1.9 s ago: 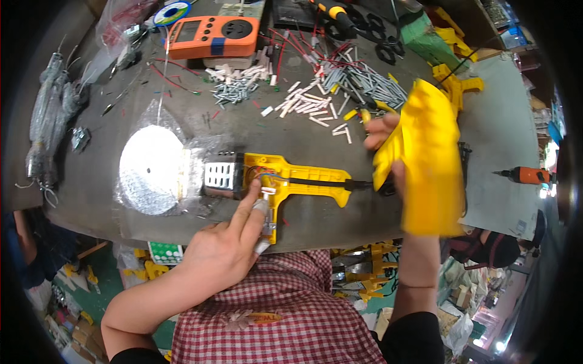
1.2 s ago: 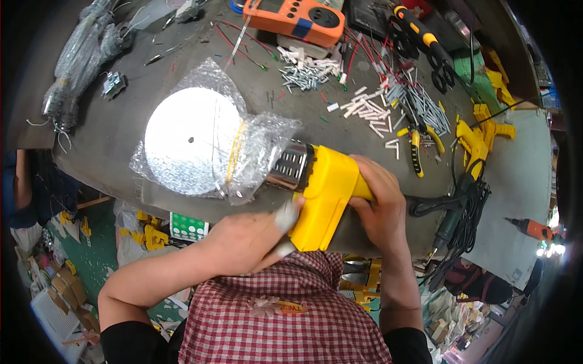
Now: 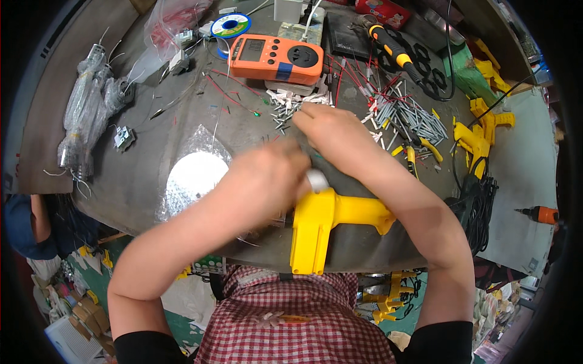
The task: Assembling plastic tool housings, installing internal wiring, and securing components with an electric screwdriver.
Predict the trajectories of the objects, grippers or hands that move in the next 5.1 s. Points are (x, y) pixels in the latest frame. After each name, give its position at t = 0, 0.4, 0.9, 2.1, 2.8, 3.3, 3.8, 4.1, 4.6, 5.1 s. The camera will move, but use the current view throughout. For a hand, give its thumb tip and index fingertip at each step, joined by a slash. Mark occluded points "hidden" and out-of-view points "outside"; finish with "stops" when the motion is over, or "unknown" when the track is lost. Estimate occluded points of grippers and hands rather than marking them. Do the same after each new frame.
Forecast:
yellow welding tool body with heating disc and cord: (273, 214) (273, 214) (273, 214) (278, 203) (278, 207) (286, 211) (292, 216) stops
left hand: (307, 187)/(301, 169) (279, 132)/(285, 118) (292, 262)/(301, 251) (302, 273)/(314, 262) (313, 234)/(306, 178) (322, 229)/(332, 184) (295, 139)/(317, 127) (350, 183)/(373, 161) (376, 201)/(387, 182) (380, 202)/(386, 187)
right hand: (312, 135)/(305, 127) (334, 130)/(329, 123) (371, 199)/(370, 191) (336, 247)/(322, 227) (319, 183)/(322, 173) (344, 263)/(340, 251) (389, 227)/(399, 221) (378, 234)/(385, 221) (398, 150)/(396, 145) (400, 132)/(407, 119)

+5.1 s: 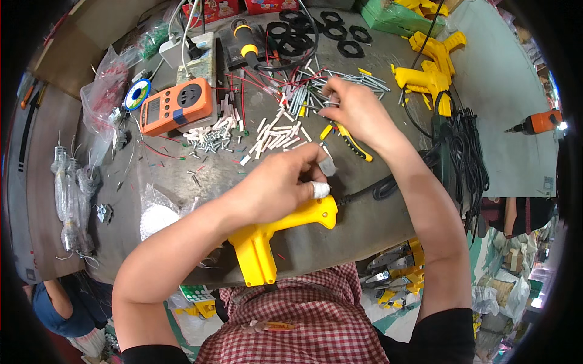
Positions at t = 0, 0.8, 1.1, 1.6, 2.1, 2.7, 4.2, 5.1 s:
yellow housing cover: (260, 235) (260, 235) (260, 235) (257, 252) (259, 229) (295, 221) (256, 223) (271, 190)
yellow welding tool body with heating disc and cord: (213, 241) (213, 241) (213, 241) (215, 234) (217, 228) (210, 232) (221, 235) (236, 210)
dark green electric screwdriver: (445, 159) (445, 159) (445, 159) (445, 159) (445, 159) (445, 152) (395, 270) (356, 342)
long silver bolt: hidden hidden (269, 187) (270, 197) (270, 206) hidden hidden hidden
long silver bolt: hidden (366, 170) (283, 245) (280, 239) (276, 232) hidden hidden hidden
left hand: (320, 191)/(321, 174) (294, 177)/(311, 165) (257, 190)/(266, 164) (261, 210)/(287, 192) (245, 238)/(219, 189) (287, 237)/(300, 199) (310, 241)/(322, 210) (323, 188)/(329, 159)
right hand: (329, 108)/(331, 92) (346, 193)/(350, 162) (295, 259)/(298, 249) (296, 238)/(289, 229) (294, 227)/(299, 202) (438, 175)/(458, 149) (356, 296)/(387, 215) (344, 362)/(415, 250)

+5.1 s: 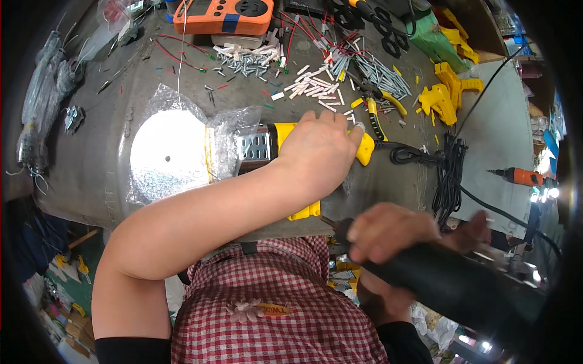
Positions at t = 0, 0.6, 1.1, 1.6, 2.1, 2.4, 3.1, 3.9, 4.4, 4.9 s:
yellow housing cover: (290, 138) (310, 160) (306, 169) (296, 163) (285, 203) (280, 203) (286, 205) (274, 204) (271, 202) (278, 200)
yellow welding tool body with heating disc and cord: (257, 146) (241, 160) (235, 163) (233, 166) (242, 195) (236, 194) (245, 194) (227, 197) (224, 193) (233, 194)
dark green electric screwdriver: (442, 280) (400, 278) (358, 306) (369, 315) (408, 189) (400, 189) (392, 181) (401, 207) (402, 205) (392, 204)
left hand: (338, 153)/(351, 129) (292, 188)/(310, 124) (272, 172)/(316, 146) (260, 173)/(295, 143) (234, 218)/(262, 148) (235, 214)/(264, 140) (246, 221)/(274, 149) (228, 215)/(262, 160) (227, 214)/(263, 159) (234, 210)/(269, 151)
right hand: (397, 322)/(480, 200) (334, 321)/(385, 230) (323, 323)/(348, 237) (294, 281)/(306, 229) (449, 187)/(439, 162) (435, 186)/(425, 164) (429, 179)/(417, 158) (438, 205)/(427, 176) (437, 204)/(428, 176) (425, 209)/(420, 184)

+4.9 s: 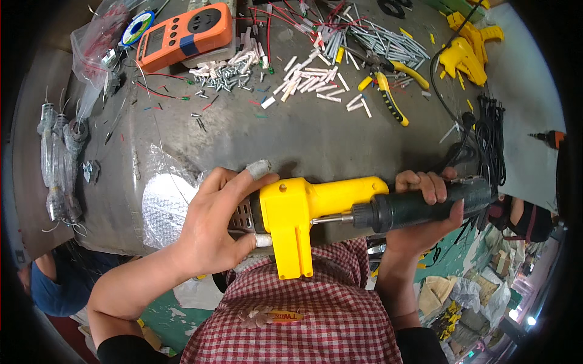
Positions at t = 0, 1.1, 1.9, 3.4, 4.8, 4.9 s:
yellow housing cover: (295, 211) (297, 214) (295, 215) (305, 243) (171, 286) (162, 285)
yellow welding tool body with heating disc and cord: (244, 215) (252, 214) (248, 218) (250, 231) (172, 268) (160, 271)
dark green electric screwdriver: (421, 205) (418, 210) (411, 154) (482, 347) hidden hidden
left hand: (249, 229)/(266, 170) (259, 234)/(259, 160) (252, 242)/(264, 176) (273, 244)/(308, 222) (140, 299)/(143, 301) (152, 296)/(149, 296)
right hand: (462, 203)/(456, 171) (464, 201)/(455, 164) (461, 151)/(442, 127) (326, 310)/(426, 135) (405, 18)/(405, 10) (405, 24)/(404, 19)

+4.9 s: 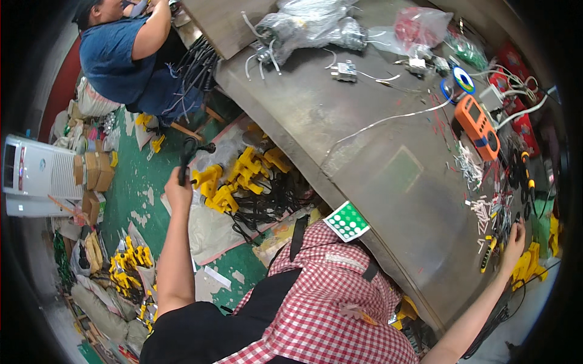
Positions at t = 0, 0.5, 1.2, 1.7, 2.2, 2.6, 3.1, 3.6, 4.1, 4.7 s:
black gasket ring: hidden (475, 248) (449, 268) (462, 257) (464, 280) (463, 279) (454, 267) (459, 269) stops
bubble-wrapped heating disc with white wires: (305, 20) (305, 20) outside (398, 202) (410, 211) (421, 215) (423, 215) (425, 229) stops
yellow pistol-grip housing shell: (526, 266) (526, 266) (526, 266) (526, 266) (526, 266) (526, 266) (526, 266) (524, 269) (473, 233) (472, 210)
left hand: (189, 175)/(186, 170) (247, 74)/(245, 51) (363, 19)/outside (406, 255)/(442, 238) (421, 256)/(429, 260) (432, 255)/(438, 259) (408, 254)/(447, 245) (427, 271)/(462, 244) (470, 218)/(461, 206) (457, 216)/(454, 187)
right hand: (515, 227)/(517, 224) (467, 253)/(483, 236) (432, 283)/(448, 264) (441, 272)/(460, 250) (438, 284)/(462, 273) (438, 284)/(461, 270) (425, 263)/(463, 236) (510, 273)/(517, 273) (506, 249)/(506, 251) (501, 240)/(504, 235)

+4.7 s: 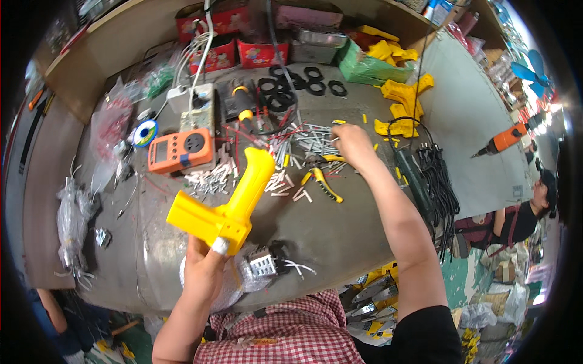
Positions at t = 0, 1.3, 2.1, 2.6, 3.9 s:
dark green electric screwdriver: (413, 180) (413, 180) (413, 180) (413, 180) (419, 167)
black gasket ring: (278, 258) hidden hidden (280, 260) (267, 280)
bubble-wrapped heating disc with white wires: (223, 278) (223, 278) (223, 278) (216, 274) (209, 278)
yellow pistol-grip housing shell: (230, 218) (255, 225) (276, 266) (305, 244) (296, 262)
long silver bolt: hidden (291, 225) (322, 284) (330, 253) (311, 279)
left hand: (224, 239)/(214, 214) (269, 252)/(254, 218) (287, 281)/(275, 237) (280, 278)/(272, 240) (277, 292)/(269, 254)
right hand: (338, 142)/(335, 136) (305, 217)/(301, 192) (311, 276)/(287, 256) (343, 252)/(320, 230) (420, 189)/(432, 170)

